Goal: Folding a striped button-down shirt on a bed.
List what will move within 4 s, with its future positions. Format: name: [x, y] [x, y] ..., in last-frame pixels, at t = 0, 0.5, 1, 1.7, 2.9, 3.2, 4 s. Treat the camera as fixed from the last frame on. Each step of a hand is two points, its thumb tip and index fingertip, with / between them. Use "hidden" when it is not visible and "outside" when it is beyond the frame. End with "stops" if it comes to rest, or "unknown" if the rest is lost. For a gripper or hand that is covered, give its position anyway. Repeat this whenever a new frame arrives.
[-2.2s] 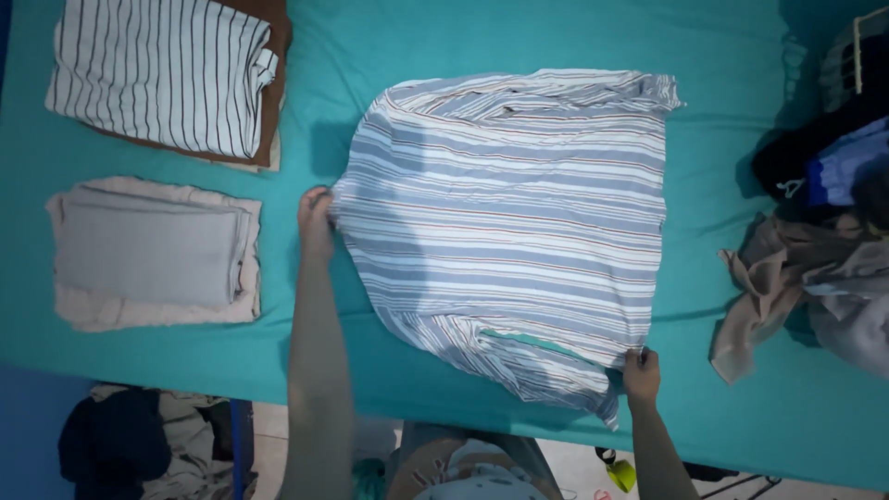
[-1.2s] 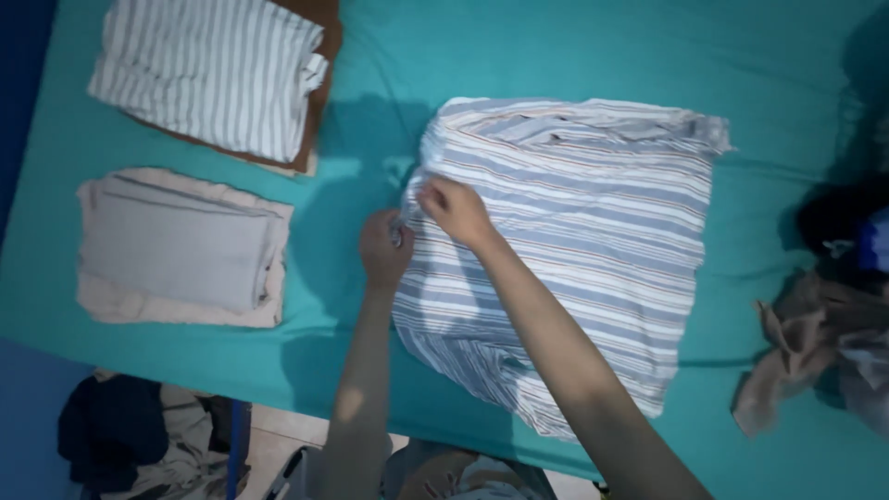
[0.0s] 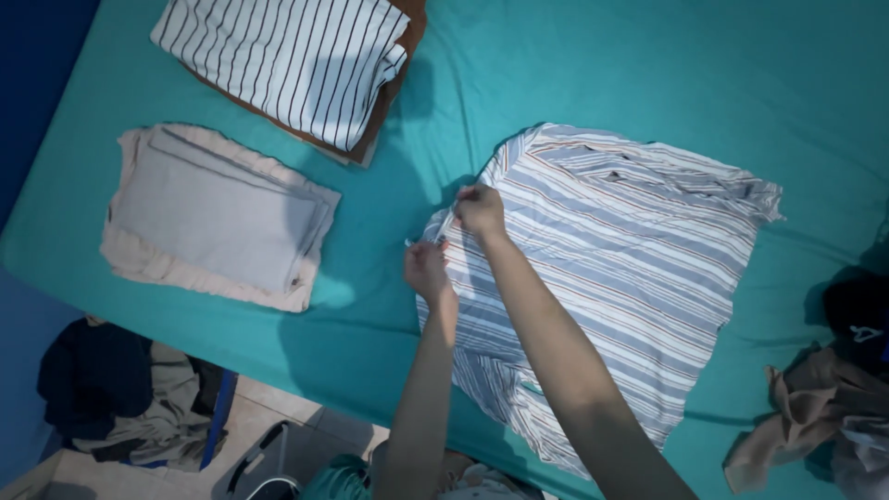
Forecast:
left hand: [429, 242]/[429, 243] [424, 240]/[435, 238] [416, 250]/[423, 245] [421, 253]/[429, 257] [434, 299]/[412, 298] [422, 277]/[403, 273] [414, 315]/[410, 319]
right hand: [456, 206]/[459, 199] [467, 200]/[474, 191] [465, 186]/[473, 184] [478, 186]/[474, 164] [533, 159]/[519, 144] [541, 148]/[537, 125] [519, 132]/[515, 121]

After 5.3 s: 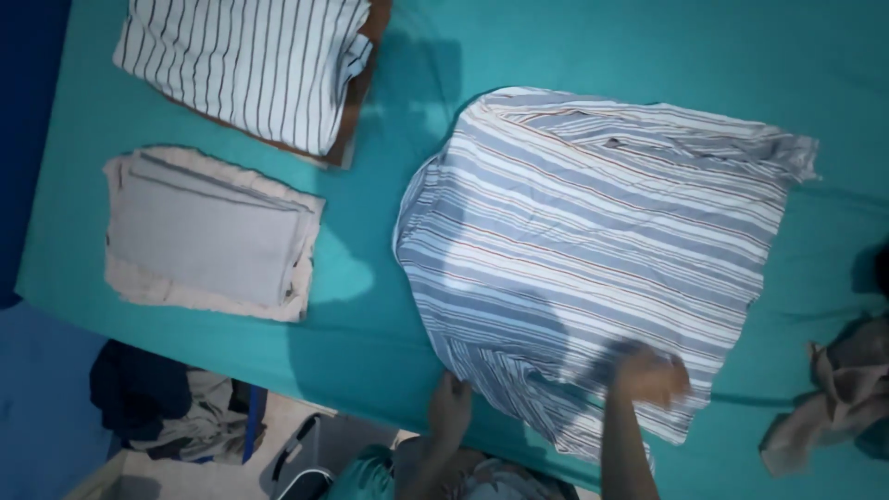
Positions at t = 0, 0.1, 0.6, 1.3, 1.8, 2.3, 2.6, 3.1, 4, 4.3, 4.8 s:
blue and white striped button-down shirt: [590, 253] [581, 257] [551, 237] [550, 231] [564, 232] [579, 210] [582, 200] [575, 201] [564, 201] [557, 201] [561, 207]
left hand: [469, 381]/[453, 370] [464, 377]/[462, 370] [442, 380]/[440, 378] [436, 400]/[425, 382] [386, 362]/[393, 339] [482, 222]/[493, 220] [499, 221]/[502, 218] [465, 228]/[490, 243] [438, 255]/[450, 248] [432, 265]/[439, 257] [499, 258]/[490, 240]
right hand: [647, 338]/[666, 351] [661, 381]/[683, 405] [640, 390]/[646, 412] [667, 398]/[668, 407] [719, 370]/[714, 360] [663, 297]/[684, 290] [487, 301]/[494, 280] [677, 301]/[675, 295] [728, 286]/[733, 295] [728, 286]/[732, 288] [721, 286]/[727, 280]

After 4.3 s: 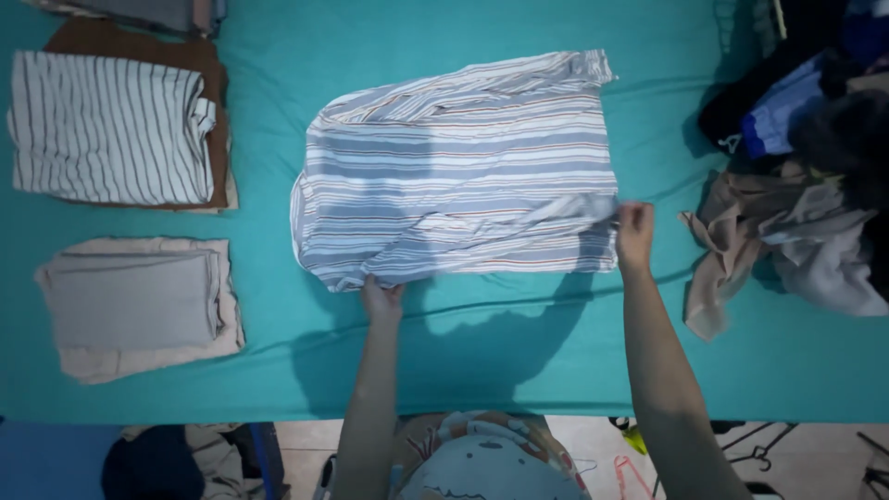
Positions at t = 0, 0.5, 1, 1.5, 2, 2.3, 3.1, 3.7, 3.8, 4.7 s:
left hand: [371, 272]/[378, 264] [411, 242]/[396, 227] [434, 212]/[434, 196] [454, 269]/[450, 222] [455, 273]/[450, 224] [454, 272]/[449, 225] [390, 273]/[368, 256] [379, 265]/[360, 262] [375, 265]/[359, 265] [369, 263]/[359, 267]
right hand: [623, 207]/[627, 208] [608, 207]/[612, 200] [592, 232]/[610, 195] [596, 227]/[616, 212] [595, 206]/[602, 207] [625, 220]/[629, 221] [587, 214]/[598, 216] [579, 211]/[593, 219] [586, 208]/[599, 219] [599, 224]/[608, 196]

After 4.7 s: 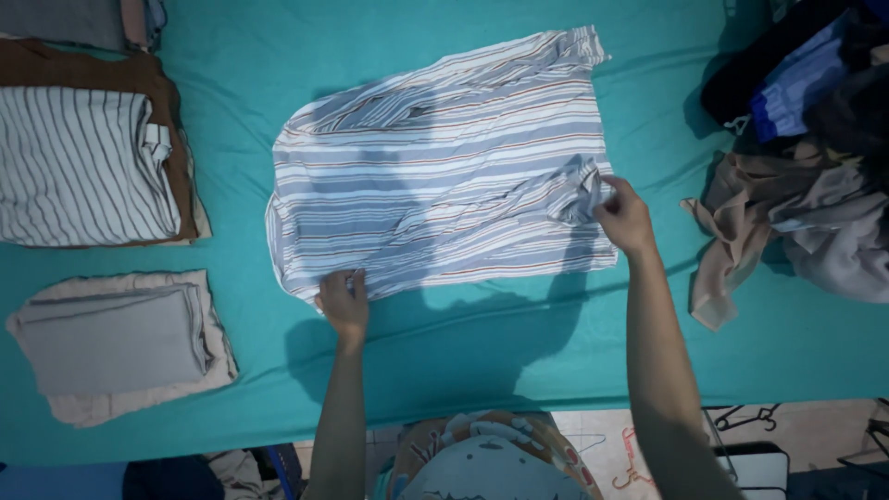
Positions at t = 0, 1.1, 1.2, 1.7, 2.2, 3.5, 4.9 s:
blue and white striped button-down shirt: [442, 181] [442, 180] [447, 179] [445, 168] [456, 165] [446, 196] [441, 219]
left hand: [363, 271]/[354, 276] [438, 262]/[434, 239] [458, 253]/[449, 218] [461, 245]/[440, 200] [448, 67]/[435, 44] [272, 278]/[270, 267] [306, 168]/[308, 168]
right hand: [598, 208]/[605, 178] [598, 251]/[585, 232] [602, 242]/[594, 227] [594, 200]/[611, 197] [591, 28]/[617, 26] [580, 153]/[585, 144] [520, 366]/[506, 365]

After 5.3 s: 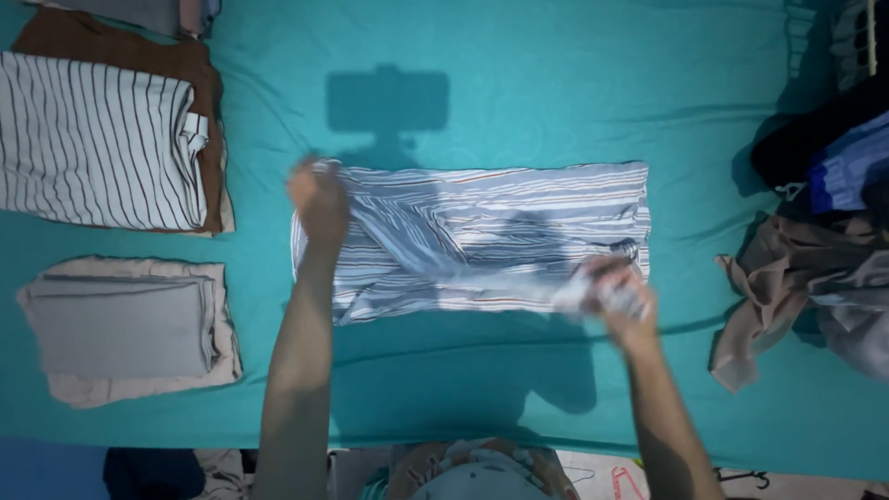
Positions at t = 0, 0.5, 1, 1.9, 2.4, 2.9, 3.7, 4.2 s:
left hand: [346, 188]/[341, 174] [408, 222]/[399, 210] [407, 219]/[402, 211] [457, 255]/[455, 247] [480, 241]/[477, 223] [493, 248]/[491, 201] stops
right hand: [590, 306]/[599, 294] [643, 195]/[651, 200] [654, 185]/[656, 190] [624, 207]/[643, 194] [640, 201]/[643, 180] [627, 186]/[640, 184] [618, 229]/[620, 208] [613, 203]/[634, 189]

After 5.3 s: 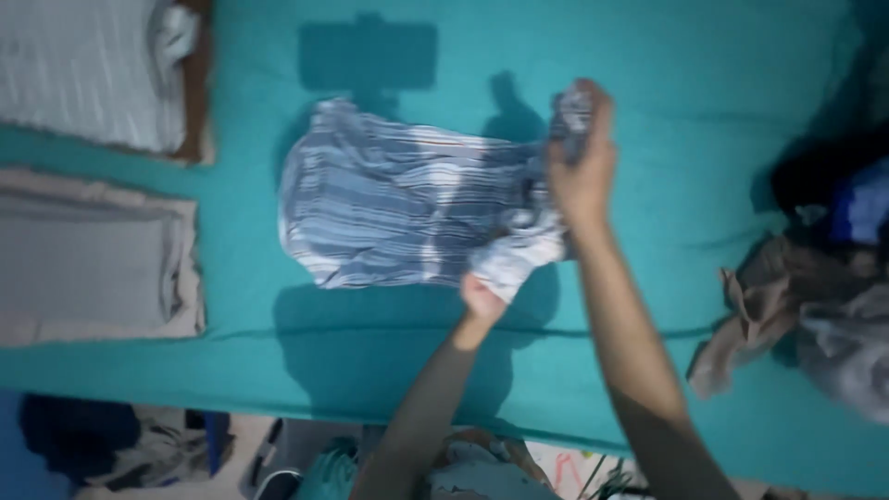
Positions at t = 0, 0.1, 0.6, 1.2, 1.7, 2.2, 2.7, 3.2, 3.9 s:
blue and white striped button-down shirt: [438, 201] [402, 213] [424, 206] [409, 182] [514, 193] [523, 247] [465, 143] [434, 216] [446, 217]
left hand: [480, 264]/[504, 248] [433, 269]/[455, 248] [371, 296]/[367, 282] [497, 167]/[513, 168] [462, 163]/[478, 111] [469, 221]/[468, 122] [409, 158]/[381, 117] [416, 298]/[412, 297] [410, 282]/[401, 278]
right hand: [563, 144]/[586, 87] [484, 153]/[492, 92] [453, 203]/[485, 178] [474, 232]/[491, 228] [573, 225]/[575, 191] [680, 260]/[685, 182] [597, 154]/[574, 127] [500, 289]/[487, 275] [477, 274]/[522, 269]

